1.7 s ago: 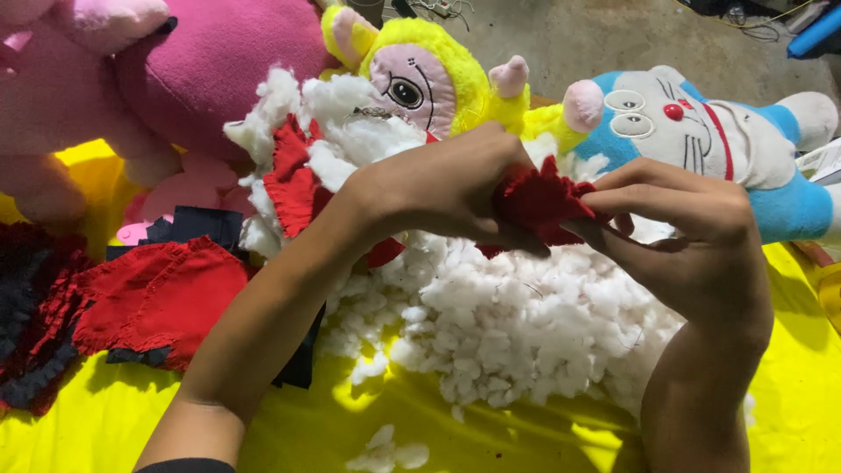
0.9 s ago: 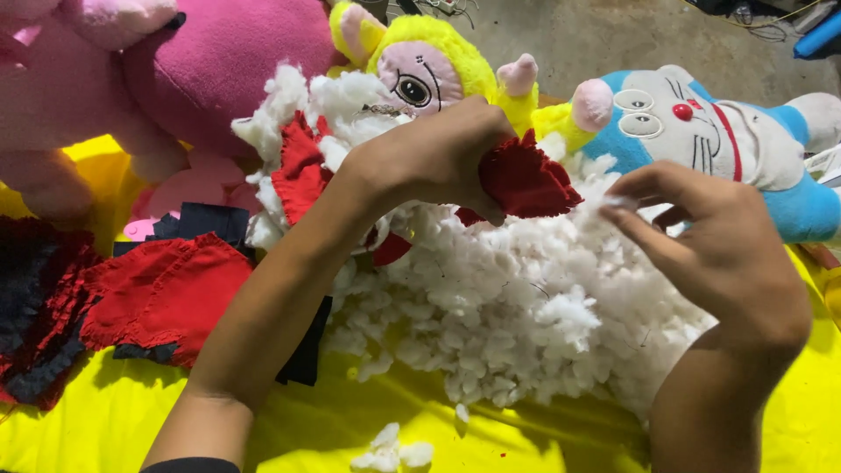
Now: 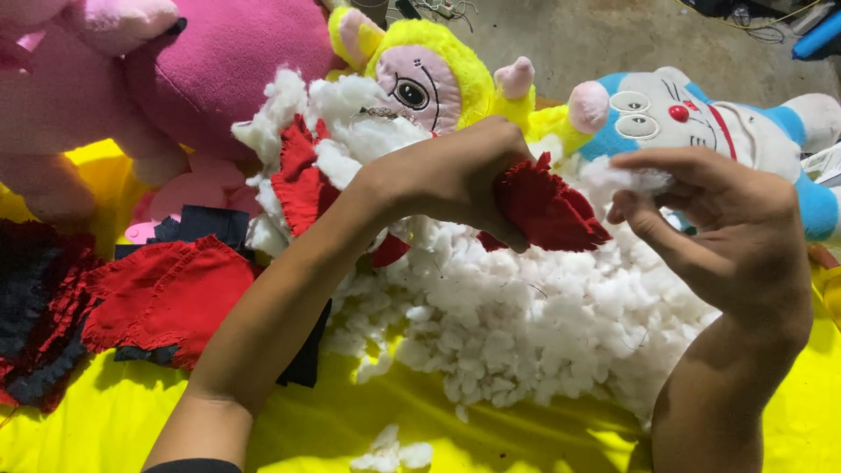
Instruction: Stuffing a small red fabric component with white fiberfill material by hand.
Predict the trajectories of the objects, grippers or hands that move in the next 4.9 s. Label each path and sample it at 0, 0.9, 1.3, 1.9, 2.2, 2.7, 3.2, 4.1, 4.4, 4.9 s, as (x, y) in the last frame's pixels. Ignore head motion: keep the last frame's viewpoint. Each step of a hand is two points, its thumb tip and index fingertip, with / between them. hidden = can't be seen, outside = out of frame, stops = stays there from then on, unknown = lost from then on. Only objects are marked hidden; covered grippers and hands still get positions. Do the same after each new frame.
small red fabric pouch: (545, 208) (557, 193) (548, 198) (546, 200) (544, 210) (540, 208) (549, 227) (537, 226) (532, 224) (531, 237)
white fiberfill tuft: (620, 181) (612, 176) (638, 175) (601, 183) (579, 194) (590, 194) (586, 179) (584, 138) (593, 135) (602, 143)
left hand: (508, 248)/(513, 219) (531, 235)/(533, 203) (513, 240)/(522, 204) (510, 240)/(522, 204) (510, 248)/(516, 211) (572, 240)/(547, 223) (574, 183)/(564, 199) (583, 170)/(550, 191) (596, 176)/(609, 177) (584, 188)/(609, 169)
right hand: (626, 223)/(623, 165) (605, 219)/(612, 158) (627, 218)/(637, 152) (611, 221)/(629, 171) (593, 219)/(592, 195) (594, 233)/(597, 194) (598, 226)/(587, 191) (600, 238)/(580, 216) (604, 213)/(581, 200) (612, 248)/(569, 207)

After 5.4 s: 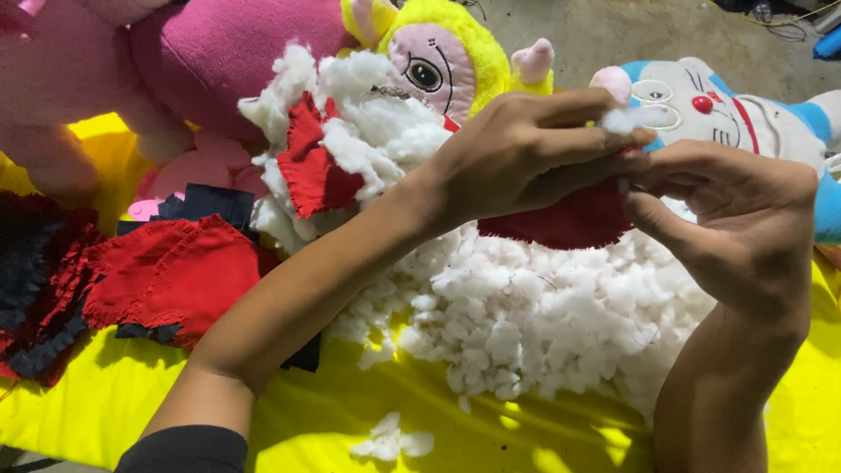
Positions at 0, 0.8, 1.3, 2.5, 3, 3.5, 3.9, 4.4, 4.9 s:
small red fabric pouch: (565, 217) (579, 206) (563, 226) (542, 222) (540, 229) (526, 247) (546, 236) (540, 236) (528, 245)
white fiberfill tuft: (622, 121) (606, 106) (622, 134) (569, 133) (567, 133) (564, 133) (565, 136) (567, 140) (563, 131)
left hand: (619, 168)/(637, 145) (618, 155)/(597, 173) (619, 175)/(606, 180) (572, 197)/(531, 200) (567, 207)/(537, 208) (568, 219)/(549, 217) (553, 188)/(521, 199) (552, 208)/(542, 211) (549, 209)/(524, 208)
right hand: (633, 217)/(640, 166) (633, 204)/(632, 164) (607, 255)/(578, 243) (568, 250)/(575, 232) (573, 258)/(580, 219) (565, 277)/(555, 266) (565, 275)/(561, 220) (560, 269)/(561, 239) (565, 279)/(541, 251)

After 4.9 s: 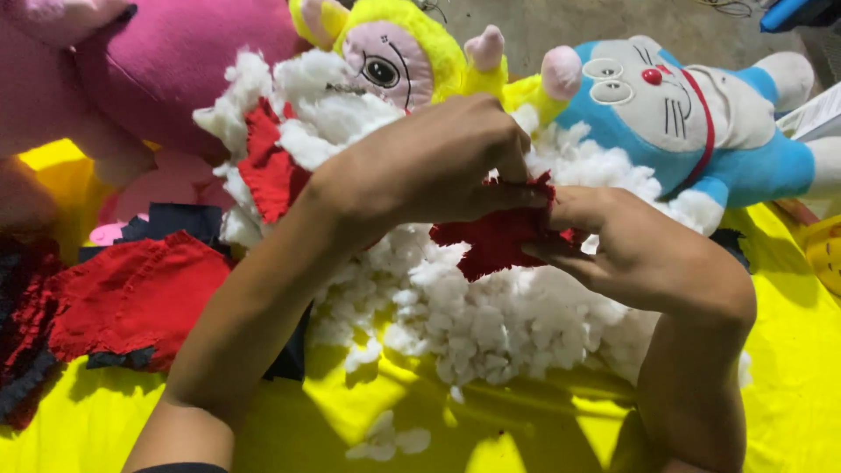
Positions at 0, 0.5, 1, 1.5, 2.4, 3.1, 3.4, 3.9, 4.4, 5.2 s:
small red fabric pouch: (502, 235) (509, 219) (519, 209) (537, 181) (549, 212) (539, 195) (534, 190) (521, 186) (524, 196) (543, 220)
white fiberfill tuft: (524, 120) (541, 125) (560, 132) (558, 123) (575, 161) (607, 155) (599, 155) (564, 176) (558, 187) hidden
left hand: (519, 197)/(495, 199) (533, 181)/(489, 188) (551, 172)/(521, 187) (493, 227)/(543, 168) (503, 237)/(557, 197) (500, 226)/(527, 180) (498, 216)/(524, 176) (499, 215)/(520, 171) (500, 217)/(518, 183) (509, 261)/(546, 172)
right hand: (542, 265)/(516, 240) (531, 256)/(516, 220) (534, 247)/(511, 185) (552, 233)/(548, 196) (591, 194)/(568, 139) (612, 191)/(621, 152) (599, 190)/(626, 135) (569, 228)/(564, 175) (582, 226)/(571, 181) (572, 231)/(573, 206)

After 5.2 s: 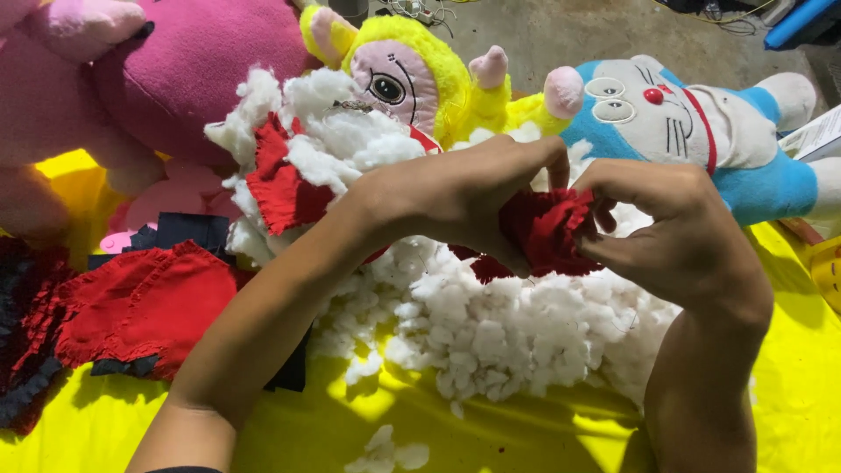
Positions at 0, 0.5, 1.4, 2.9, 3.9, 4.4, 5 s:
small red fabric pouch: (547, 231) (546, 216) (556, 232) (539, 238) (524, 208) (499, 137) (498, 127)
left hand: (512, 272)/(550, 185) (518, 273)/(563, 168) (502, 271)/(551, 183) (512, 278)/(529, 231) (494, 239)/(499, 208) (466, 173)/(463, 150) (482, 156)/(486, 98)
right hand: (576, 243)/(577, 218) (578, 223)/(568, 203) (608, 249)/(593, 211) (541, 242)/(566, 222) (564, 223)/(572, 192) (507, 300)/(515, 256) (569, 241)/(554, 203)

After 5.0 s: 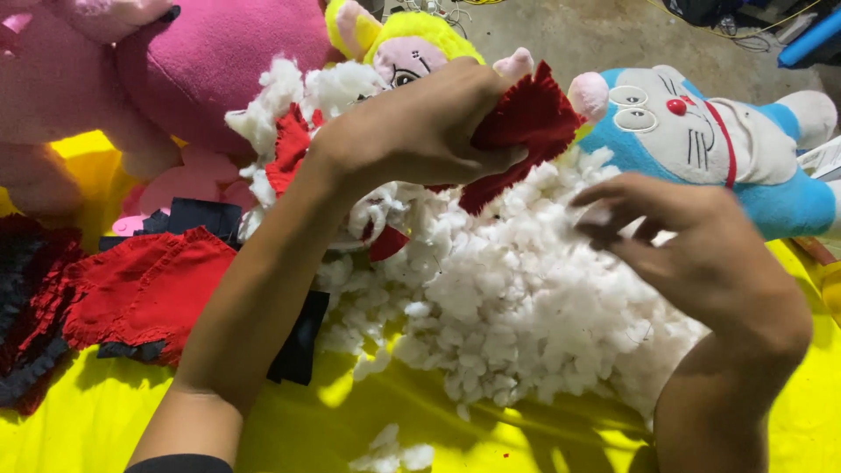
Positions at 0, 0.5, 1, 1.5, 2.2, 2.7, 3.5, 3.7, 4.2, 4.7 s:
small red fabric pouch: (526, 129) (530, 121) (515, 101) (548, 200) (549, 202) (545, 197) (542, 193) (545, 198) (551, 188) (552, 186)
white fiberfill tuft: hidden (660, 191) (638, 185) (638, 184) (625, 203) (668, 229) hidden hidden hidden (654, 215)
left hand: (507, 158)/(516, 99) (517, 153)/(517, 97) (498, 145)/(481, 120) (509, 232)/(522, 202) (516, 238)/(537, 209) (521, 233)/(534, 208) (516, 233)/(539, 207) (527, 240)/(533, 217) (538, 231)/(539, 204) (539, 231)/(532, 209)
right hand: (588, 248)/(575, 209) (626, 228)/(636, 184) (625, 201)/(617, 181) (634, 203)/(653, 169) (607, 229)/(626, 194) (611, 245)/(595, 203) (603, 235)/(595, 137) (616, 236)/(584, 146) (579, 225)/(586, 199) (586, 228)/(580, 187)

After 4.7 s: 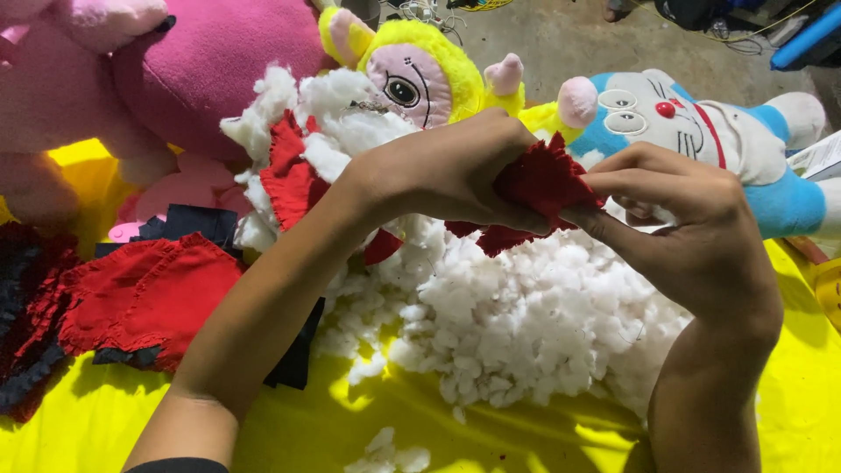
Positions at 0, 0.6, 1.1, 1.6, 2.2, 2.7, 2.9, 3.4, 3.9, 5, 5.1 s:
small red fabric pouch: (544, 187) (548, 201) (550, 213) (545, 206) (556, 209) (561, 199) (556, 196) (564, 190) (554, 187) (543, 196) (544, 195)
white fiberfill tuft: (644, 214) (630, 230) (640, 240) (641, 229) (638, 226) (636, 223) (635, 222) (642, 221) (713, 187) (636, 210) (629, 211)
left hand: (532, 231)/(524, 209) (524, 241)/(520, 218) (533, 264)/(513, 227) (525, 248)/(516, 210) (553, 237)/(570, 199) (530, 267)/(590, 183) (537, 253)/(574, 167) (542, 242)/(582, 170) (533, 231)/(554, 166) (523, 238)/(551, 186) (522, 236)/(546, 188)
right hand: (578, 227)/(572, 187) (567, 248)/(554, 214) (567, 266)/(558, 248) (587, 264)/(572, 223) (577, 286)/(564, 256) (586, 282)/(575, 235) (594, 275)/(582, 218) (598, 276)/(578, 207) (727, 232)/(695, 161) (663, 202)/(620, 189) (654, 223)/(638, 180)

